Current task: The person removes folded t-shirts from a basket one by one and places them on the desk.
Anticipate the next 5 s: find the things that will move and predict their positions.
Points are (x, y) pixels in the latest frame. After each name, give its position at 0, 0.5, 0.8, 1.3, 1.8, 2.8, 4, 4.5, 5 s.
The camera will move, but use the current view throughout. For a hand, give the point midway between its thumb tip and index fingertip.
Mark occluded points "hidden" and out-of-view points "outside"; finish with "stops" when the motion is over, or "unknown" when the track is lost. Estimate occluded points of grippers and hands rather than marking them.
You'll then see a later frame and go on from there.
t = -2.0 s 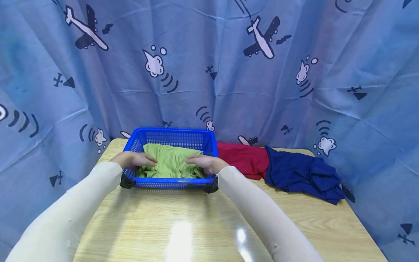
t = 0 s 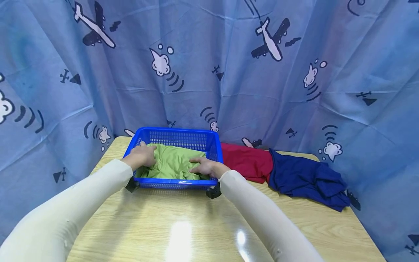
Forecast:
light green folded t-shirt: (175, 162) (174, 163) (175, 163) (175, 164) (176, 164) (174, 158) (184, 151) (194, 149) (206, 148)
left hand: (164, 153) (168, 162) (170, 161) (171, 169) (171, 161) (164, 151) (171, 143) (179, 139) (190, 138)
right hand: (196, 166) (196, 165) (197, 165) (196, 165) (199, 162) (202, 151) (215, 142) (225, 139) (236, 138)

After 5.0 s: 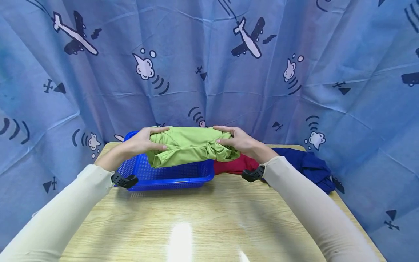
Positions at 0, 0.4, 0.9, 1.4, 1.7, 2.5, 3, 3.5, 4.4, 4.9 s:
light green folded t-shirt: (192, 146) (202, 144) (214, 145) (226, 149) (234, 151) (249, 162) (254, 173) (256, 185) (249, 196) (250, 199)
left hand: (176, 137) (185, 136) (197, 136) (208, 139) (216, 141) (232, 151) (238, 162) (243, 175) (233, 192) (232, 197)
right hand: (221, 134) (231, 133) (244, 134) unknown

